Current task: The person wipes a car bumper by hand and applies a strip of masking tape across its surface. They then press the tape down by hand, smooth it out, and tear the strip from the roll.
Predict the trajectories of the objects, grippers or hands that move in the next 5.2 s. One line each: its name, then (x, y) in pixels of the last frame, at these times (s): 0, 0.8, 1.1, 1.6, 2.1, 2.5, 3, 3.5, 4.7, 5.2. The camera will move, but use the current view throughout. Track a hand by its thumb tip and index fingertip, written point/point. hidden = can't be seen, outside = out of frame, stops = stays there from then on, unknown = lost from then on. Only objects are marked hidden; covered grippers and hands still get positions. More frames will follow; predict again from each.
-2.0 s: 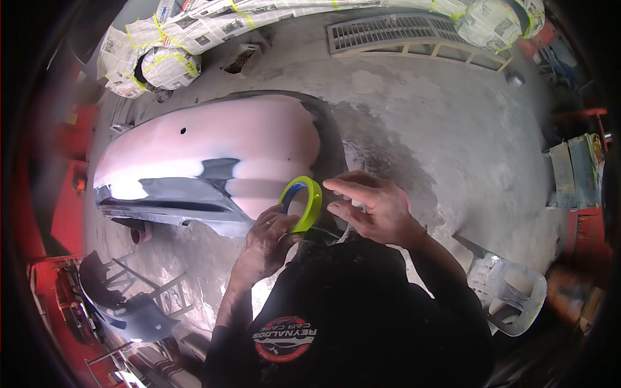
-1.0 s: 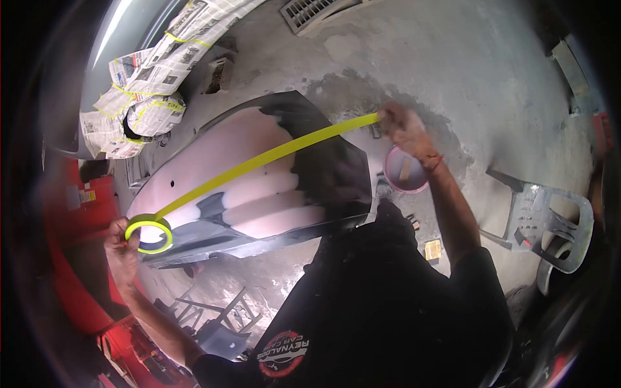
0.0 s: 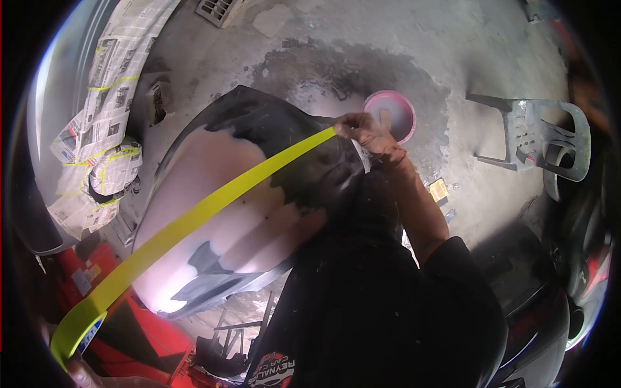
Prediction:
roll of yellow masking tape: (78, 334) (101, 327) (115, 323) (127, 309) (127, 304) (128, 299) (131, 291) (131, 290) (92, 310) (102, 322)
right hand: (333, 132)/(337, 133) (321, 145)/(329, 148) (315, 145)/(319, 150) (313, 145)/(319, 150) (315, 145)/(321, 151) (315, 145)/(320, 150) (315, 148)/(319, 150) (311, 151)/(315, 158) stops

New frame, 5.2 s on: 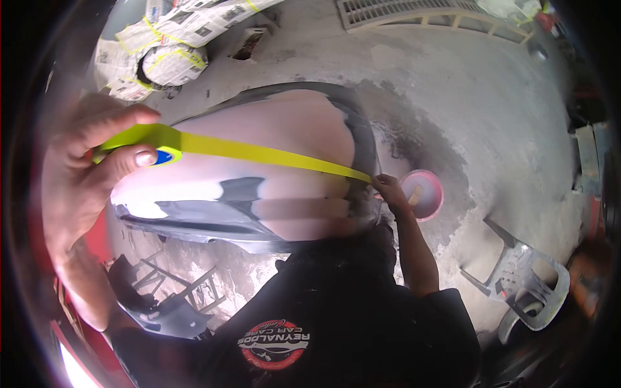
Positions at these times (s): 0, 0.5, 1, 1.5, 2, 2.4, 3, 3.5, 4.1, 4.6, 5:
roll of yellow masking tape: (139, 146) (141, 172) (158, 180) (130, 155) (126, 134) (178, 145) (120, 181) (124, 175) (147, 180) (157, 183) (127, 184)
left hand: (149, 160)/(151, 120) (148, 178)/(149, 153) (163, 184)/(164, 167) (139, 169)/(139, 139) (130, 160)/(140, 109) (180, 182)/(211, 86) (129, 190)/(133, 153) (133, 183)/(136, 155) (153, 185)/(155, 165) (155, 182)/(153, 165) (118, 187)/(111, 176)
right hand: (371, 178)/(370, 182) (372, 180)/(372, 185) (377, 193)/(379, 197) (381, 182)/(381, 189) (369, 181)/(370, 176) (371, 176)/(371, 177) (373, 175)/(367, 176) (373, 180)/(369, 180) (383, 186)/(381, 187) (401, 188)/(399, 194) (396, 202)/(400, 205)

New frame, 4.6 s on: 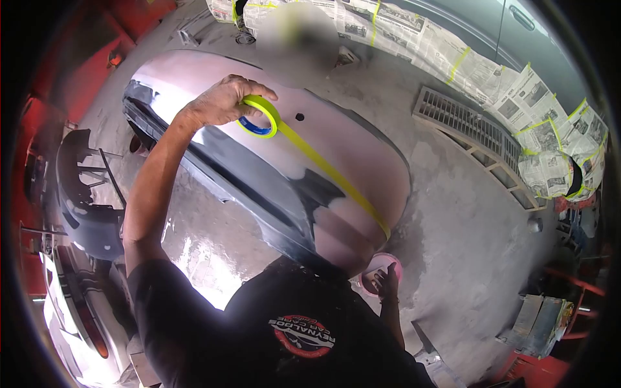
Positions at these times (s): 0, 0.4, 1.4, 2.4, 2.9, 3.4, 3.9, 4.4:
roll of yellow masking tape: (258, 116) (206, 82) (189, 67) (164, 68) (153, 54) (142, 46) (144, 58) (142, 63)
left hand: (255, 113)/(272, 99) (194, 73)/(201, 58) (176, 57)/(183, 46) (156, 62)/(161, 54) (147, 51)/(150, 43) (138, 48)/(141, 41) (140, 57)/(143, 56) (141, 62)/(140, 61)
right hand: (393, 263)/(384, 266) (386, 271)/(380, 274) (337, 295)/(329, 300) (247, 243)/(252, 256) (229, 209)/(233, 220) (213, 216)/(212, 225) (215, 211)/(214, 222) (214, 208)/(215, 220)

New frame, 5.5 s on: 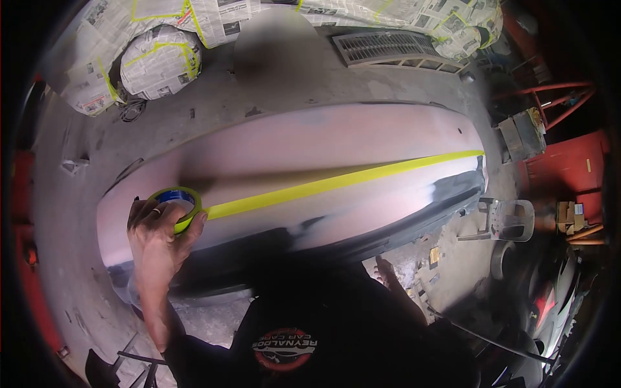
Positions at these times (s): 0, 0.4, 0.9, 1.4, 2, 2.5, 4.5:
roll of yellow masking tape: (176, 209) (172, 210) (174, 209) (177, 215) (170, 210) (179, 204) (69, 268)
left hand: (197, 215)/(182, 214) (196, 216)/(182, 216) (194, 217)/(184, 216) (204, 218)/(194, 211) (198, 216)/(186, 211) (199, 214)/(186, 207) (68, 273)/(66, 270)
right hand: (376, 253)/(374, 263) (372, 252)/(370, 260) (392, 251)/(395, 239) (391, 212)/(423, 185) (338, 218)/(358, 179) (414, 182)/(445, 160) (274, 265)/(295, 242)

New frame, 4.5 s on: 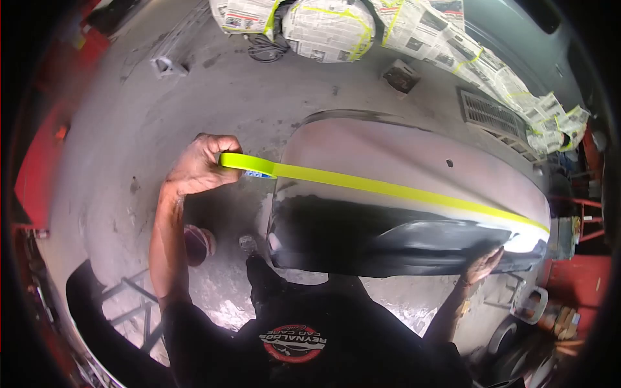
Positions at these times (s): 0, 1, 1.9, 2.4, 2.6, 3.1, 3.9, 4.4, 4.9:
roll of yellow masking tape: (247, 165) (222, 161) (210, 141) (190, 145) (186, 139) (192, 157) (205, 167) (211, 170) (205, 165)
left hand: (236, 171)/(233, 165) (197, 157)/(212, 164) (210, 100)/(223, 112) (326, 163)/(357, 158) stops
right hand: (496, 253)/(500, 243) (214, 153)/(253, 169) (201, 129)/(205, 142) (189, 138)/(187, 141) (181, 133)/(182, 137) (192, 155)/(187, 156) (203, 164)/(201, 165) (209, 170)/(205, 170) (201, 163)/(197, 164)

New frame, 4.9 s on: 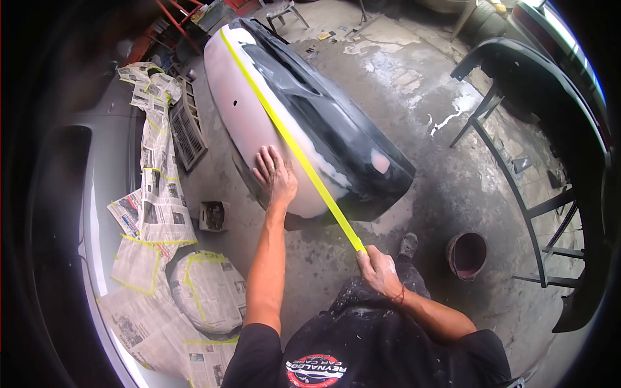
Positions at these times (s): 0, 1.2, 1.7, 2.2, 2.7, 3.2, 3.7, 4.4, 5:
roll of yellow masking tape: (360, 249) (367, 241) (369, 235) (369, 226) (368, 214) (364, 205) (364, 204) (369, 210) (367, 210)
right hand: (361, 253)/(366, 260) (366, 243)/(370, 246) (368, 236)/(372, 241) (366, 224)/(372, 233) (363, 211)/(369, 219) (359, 202)/(366, 210) (355, 200)/(364, 210) (356, 198)/(374, 196) (357, 199)/(368, 200)

